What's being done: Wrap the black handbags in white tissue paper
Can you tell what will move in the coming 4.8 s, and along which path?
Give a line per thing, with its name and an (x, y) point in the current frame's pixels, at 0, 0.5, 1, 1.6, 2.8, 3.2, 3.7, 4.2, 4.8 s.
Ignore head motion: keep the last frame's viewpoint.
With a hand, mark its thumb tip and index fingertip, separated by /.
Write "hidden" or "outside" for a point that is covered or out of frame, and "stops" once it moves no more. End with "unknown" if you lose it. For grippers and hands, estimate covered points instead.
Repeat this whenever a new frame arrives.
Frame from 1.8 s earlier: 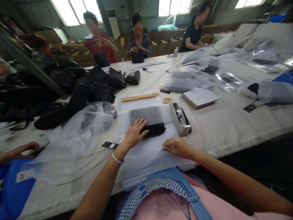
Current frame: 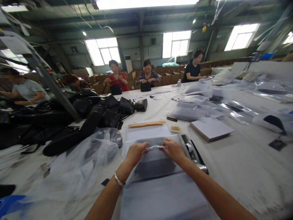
piece of clear tape: hidden hidden hidden (198, 161) (177, 148) (160, 141) (163, 143) stops
left hand: (147, 150)/(148, 145) (155, 160)/(158, 156) (153, 159)/(155, 149) stops
right hand: (162, 146)/(162, 147) (162, 143)/(164, 144) (193, 148)/(193, 147) (199, 160)/(199, 162) (178, 150)/(177, 152) (162, 144)/(162, 142) (179, 134)/(178, 132) (197, 161)/(195, 162) (205, 177)/(202, 177)

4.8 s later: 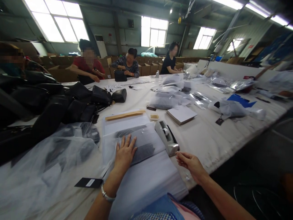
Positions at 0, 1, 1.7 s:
piece of clear tape: (176, 153) (128, 135) (129, 132)
left hand: (135, 147)/(135, 137) (122, 143)/(122, 131) (122, 144)/(122, 133)
right hand: (177, 152)/(175, 154) (130, 139)/(134, 137) (130, 128)/(133, 123)

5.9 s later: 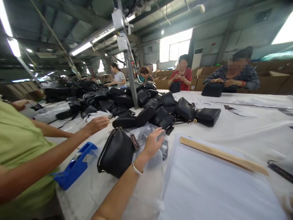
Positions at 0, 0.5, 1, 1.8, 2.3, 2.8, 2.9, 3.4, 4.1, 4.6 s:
black handbag with hang tag: (116, 153) (112, 157) (140, 201) outside (214, 208) outside outside outside outside outside
left hand: (162, 135)/(163, 130) (112, 149)/(107, 139) (115, 218)/(130, 198) outside/(155, 201) (164, 219)/(161, 194) (172, 214)/(165, 193) (171, 209)/(165, 188) (164, 198)/(160, 182) outside outside

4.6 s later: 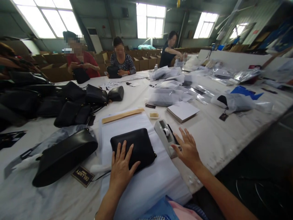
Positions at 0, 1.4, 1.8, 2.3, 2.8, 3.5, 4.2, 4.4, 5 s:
white tissue paper sheet: (140, 168) (127, 132) (128, 129) (125, 127) (130, 130) (135, 147) (139, 168) (140, 169) (139, 171)
left hand: (137, 159)/(133, 144) (138, 162)/(132, 145) (138, 157)/(132, 145) (139, 161)/(132, 145) (120, 138)/(122, 121) (125, 164)/(129, 161) (137, 175)/(137, 159) (138, 174)/(137, 159) (135, 168)/(134, 156)
right hand: (172, 144)/(172, 134) (135, 116)/(131, 115) (132, 116)/(131, 116) (132, 116)/(132, 117) (140, 139)/(135, 140) (142, 154)/(134, 154) (161, 211)/(154, 196) (159, 206)/(156, 197) (153, 177)/(153, 177)

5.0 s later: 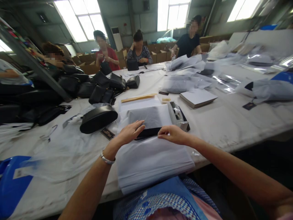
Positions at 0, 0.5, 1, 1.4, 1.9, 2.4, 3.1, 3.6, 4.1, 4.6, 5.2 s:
white tissue paper sheet: (147, 133) (147, 123) (146, 123) (145, 122) (144, 123) (146, 124) (145, 122) stops
piece of clear tape: hidden hidden hidden hidden hidden hidden (183, 123) (185, 129) (152, 112) stops
left hand: (144, 126)/(145, 122) (141, 125)/(140, 125) (139, 122)/(140, 120) (138, 119)/(140, 112) (141, 124)/(144, 120) (144, 125)/(146, 118) stops
right hand: (159, 136)/(158, 138) (151, 120)/(152, 117) (151, 120)/(152, 119) (151, 117)/(152, 117) (158, 111)/(157, 108) (181, 116)/(180, 120) (186, 126)/(183, 126) (190, 131)/(185, 130) (154, 116)/(156, 117) (154, 110)/(159, 106) (179, 116)/(179, 119)

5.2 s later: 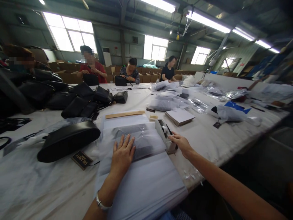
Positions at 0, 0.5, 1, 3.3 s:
piece of clear tape: hidden (173, 149) (177, 146) (126, 137)
left hand: (134, 147)/(135, 138) (134, 147)/(135, 138) (133, 146)/(134, 136) (127, 140)/(124, 131)
right hand: (169, 136)/(168, 138) (176, 149)/(174, 149) (182, 149)/(176, 147) (137, 153)/(130, 143)

